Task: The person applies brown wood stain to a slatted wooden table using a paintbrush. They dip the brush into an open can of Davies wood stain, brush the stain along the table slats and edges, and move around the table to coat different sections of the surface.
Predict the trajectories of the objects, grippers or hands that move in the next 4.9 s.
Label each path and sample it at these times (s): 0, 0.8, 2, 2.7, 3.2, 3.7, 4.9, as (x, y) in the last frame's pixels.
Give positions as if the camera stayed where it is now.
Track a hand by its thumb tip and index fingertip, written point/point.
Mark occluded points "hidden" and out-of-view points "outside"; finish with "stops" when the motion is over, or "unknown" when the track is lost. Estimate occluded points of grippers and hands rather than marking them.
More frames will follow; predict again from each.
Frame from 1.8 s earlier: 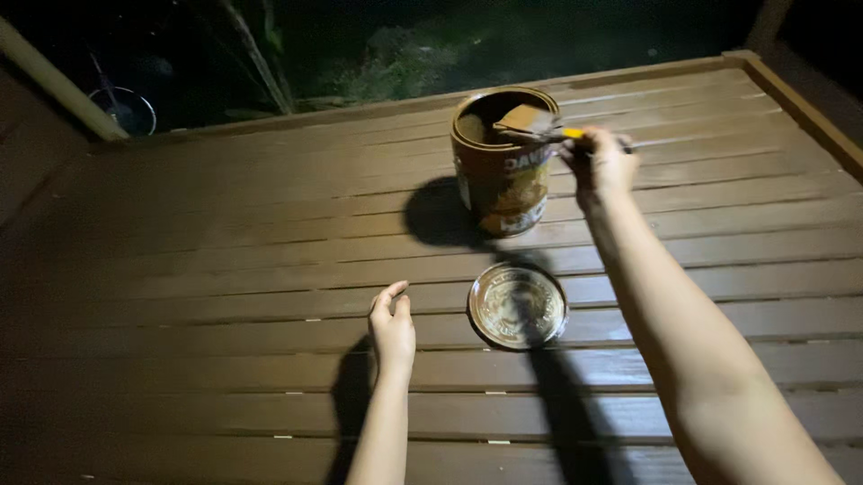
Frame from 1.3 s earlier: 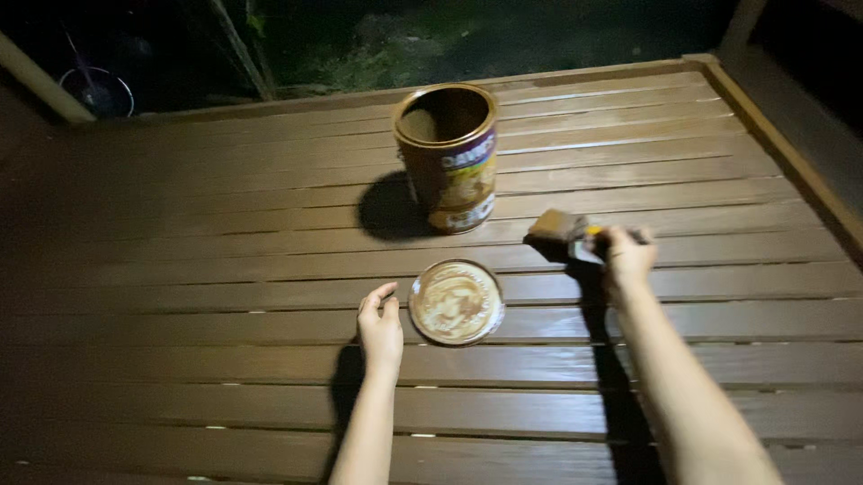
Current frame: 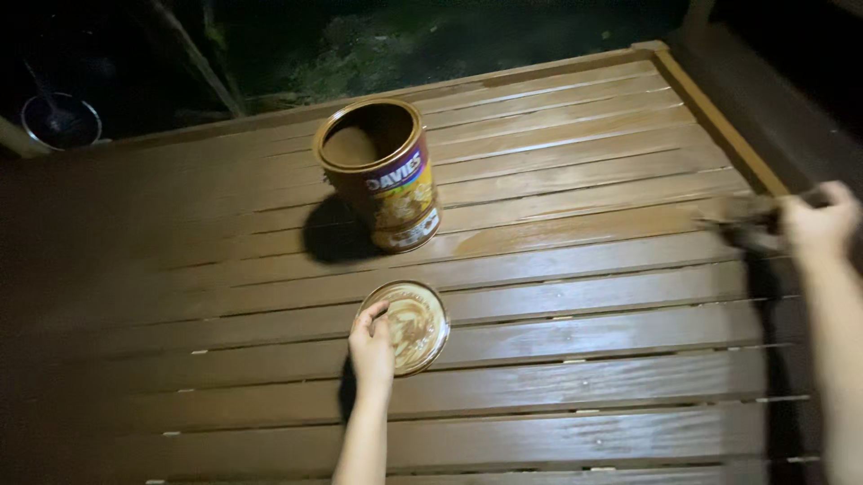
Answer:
paintbrush with yellow and black handle: (766, 214) (774, 198) hidden (730, 183) (433, 218) hidden hidden
left hand: (382, 319)/(386, 305) (430, 298)/(432, 284) (377, 299)/(381, 287) (363, 310)/(366, 297) (353, 315)/(359, 301) (381, 312)/(385, 298) (375, 318)/(380, 304)
right hand: (768, 201)/(791, 192) (777, 187)/(796, 184) (560, 189)/(558, 183) (723, 162)/(748, 141) (438, 219)/(445, 211) unknown

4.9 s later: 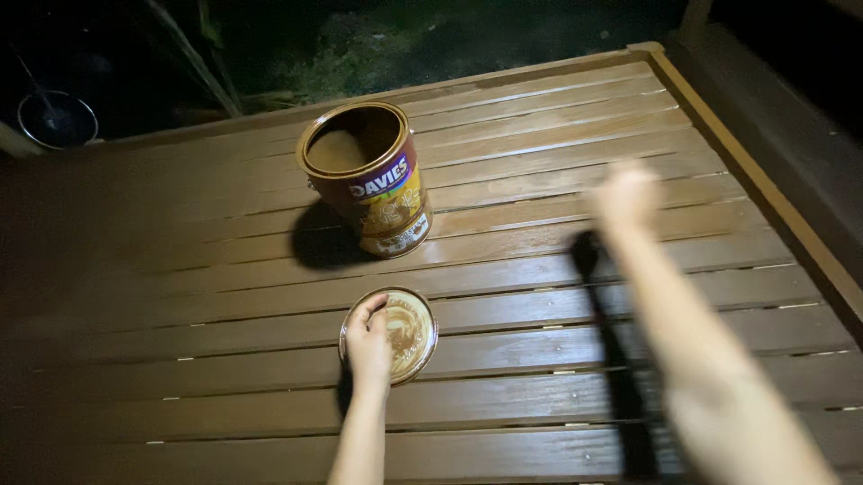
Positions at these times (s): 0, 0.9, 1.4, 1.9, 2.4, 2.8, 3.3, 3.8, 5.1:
paintbrush with yellow and black handle: hidden hidden (475, 264) (742, 265) (433, 306) (825, 283) (434, 295) (654, 221) hidden
left hand: (380, 313)/(385, 299) (379, 316)/(385, 301) (368, 332)/(375, 316) (373, 345)/(382, 326) (341, 348)/(350, 332) (388, 340)/(396, 322) (332, 351)/(340, 333) (361, 325)/(367, 309) (396, 278)/(399, 265)
right hand: (591, 190)/(615, 178) (696, 223)/(701, 221) (487, 259)/(498, 252) (737, 259)/(753, 246) (443, 298)/(456, 292) (834, 262)/outside (439, 294)/(444, 283) (666, 210)/(679, 207) (600, 158)/(600, 153)

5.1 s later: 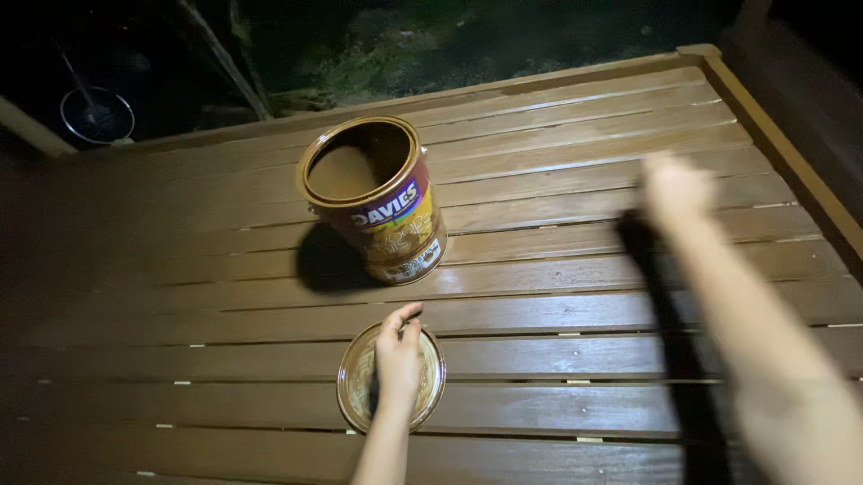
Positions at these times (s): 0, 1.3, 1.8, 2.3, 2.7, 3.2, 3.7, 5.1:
paintbrush with yellow and black handle: hidden (592, 209) (737, 174) (508, 205) (798, 190) (475, 207) (525, 205) (505, 272)
open can of Davies wood stain: (375, 199) (375, 199) (375, 199) (375, 199) (375, 199) (375, 199) (375, 199) (341, 217)
left hand: (416, 322)/(420, 307) (439, 303)/(444, 292) (422, 312)/(427, 298) (418, 308)/(422, 293) (444, 304)/(449, 291) (386, 312)/(392, 299) (344, 318)/(346, 303) (314, 252)/(286, 222)
right hand: (652, 188)/(652, 181) (605, 188)/(613, 183) (727, 200)/(747, 167) (517, 183)/(529, 176) (806, 169)/(838, 148) (477, 209)/(486, 196) (536, 189)/(548, 187) (528, 258)/(540, 265)

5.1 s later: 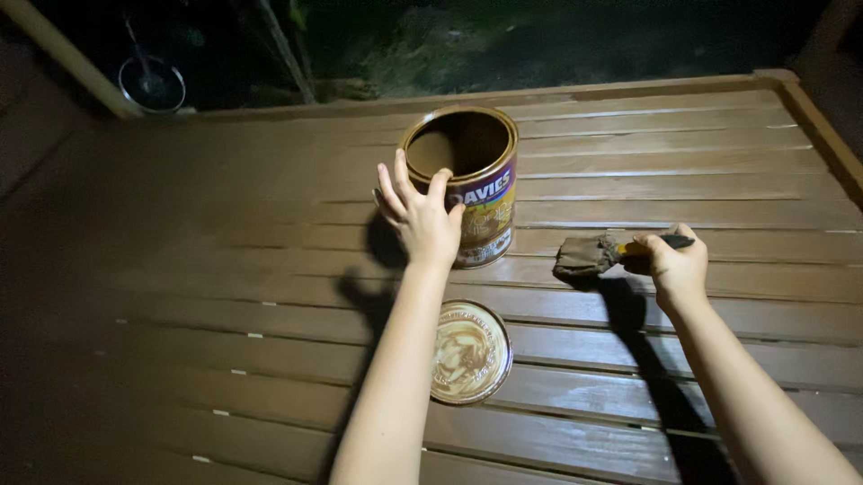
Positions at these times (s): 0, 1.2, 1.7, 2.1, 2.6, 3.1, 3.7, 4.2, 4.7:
paintbrush with yellow and black handle: (618, 251) (546, 228) (438, 225) (549, 216) (453, 216) (587, 199) (480, 215) (600, 216) (488, 122)
open can of Davies wood stain: (461, 186) (342, 228) (324, 236) stops
left hand: (464, 208)/(449, 176) (364, 244)/(338, 213) (307, 273)/(242, 250) (320, 273)/(257, 248) (334, 280)/(297, 251) (319, 278)/(269, 255) (330, 274)/(278, 253) (322, 281)/(270, 259) (290, 283)/(232, 261)
right hand: (644, 239)/(657, 246) (556, 213)/(565, 212) (445, 220)/(452, 210) (560, 200)/(565, 197) (458, 209)/(464, 200) (583, 188)/(595, 191) (493, 202)/(500, 202) (607, 197)/(610, 197) (501, 127)/(527, 125)

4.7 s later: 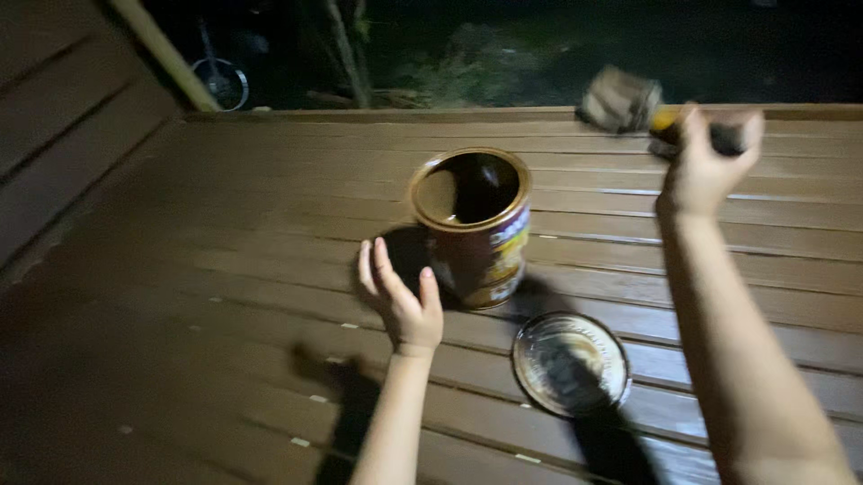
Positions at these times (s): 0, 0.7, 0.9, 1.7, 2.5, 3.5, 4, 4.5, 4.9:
paintbrush with yellow and black handle: (658, 119) (480, 163) (493, 137) (554, 178) outside outside outside outside outside
left hand: (427, 270)/(378, 242) (327, 296)/(272, 272) (321, 297)/(268, 273) (391, 313)/(340, 279) (795, 423)/(754, 382) outside outside outside outside/(844, 351)
right hand: (677, 124)/(705, 124) (477, 178)/(488, 164) (483, 134)/(497, 119) (586, 181)/(594, 191) outside outside outside outside outside

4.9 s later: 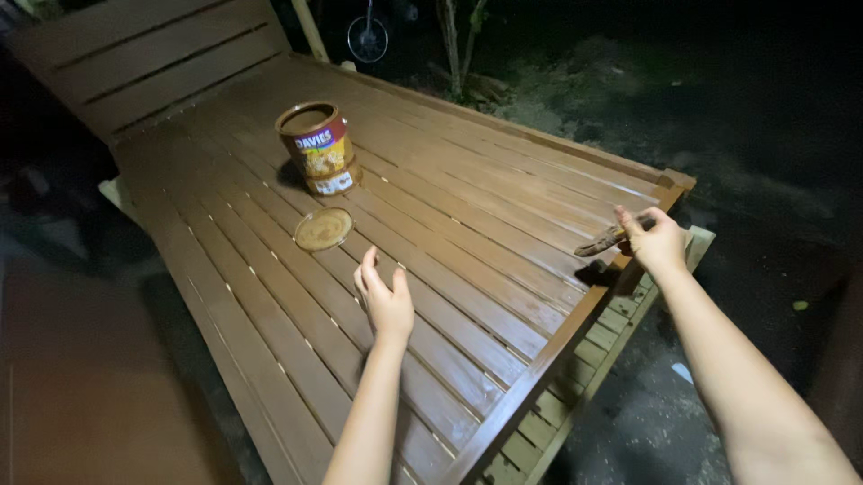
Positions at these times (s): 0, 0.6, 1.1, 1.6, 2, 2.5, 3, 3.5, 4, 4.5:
paintbrush with yellow and black handle: (615, 237) (546, 215) (560, 244) (511, 238) (444, 182) (479, 207) (542, 211) (495, 220) (456, 207) (490, 227)
left hand: (400, 270)/(373, 248) (409, 240)/(382, 223) (419, 239)/(392, 225) (394, 249)/(369, 238) (355, 265)/(331, 254) (379, 248)/(355, 240) (407, 250)/(383, 242) (373, 268)/(353, 262) (357, 278)/(337, 272) (361, 274)/(343, 269)
right hand: (618, 213)/(634, 228) (537, 212)/(540, 202) (558, 237)/(561, 228) (493, 226)/(496, 221) (435, 173)/(440, 168) (476, 203)/(483, 197) (546, 203)/(536, 199) (488, 216)/(482, 211) (459, 217)/(463, 206) (485, 220)/(483, 217)

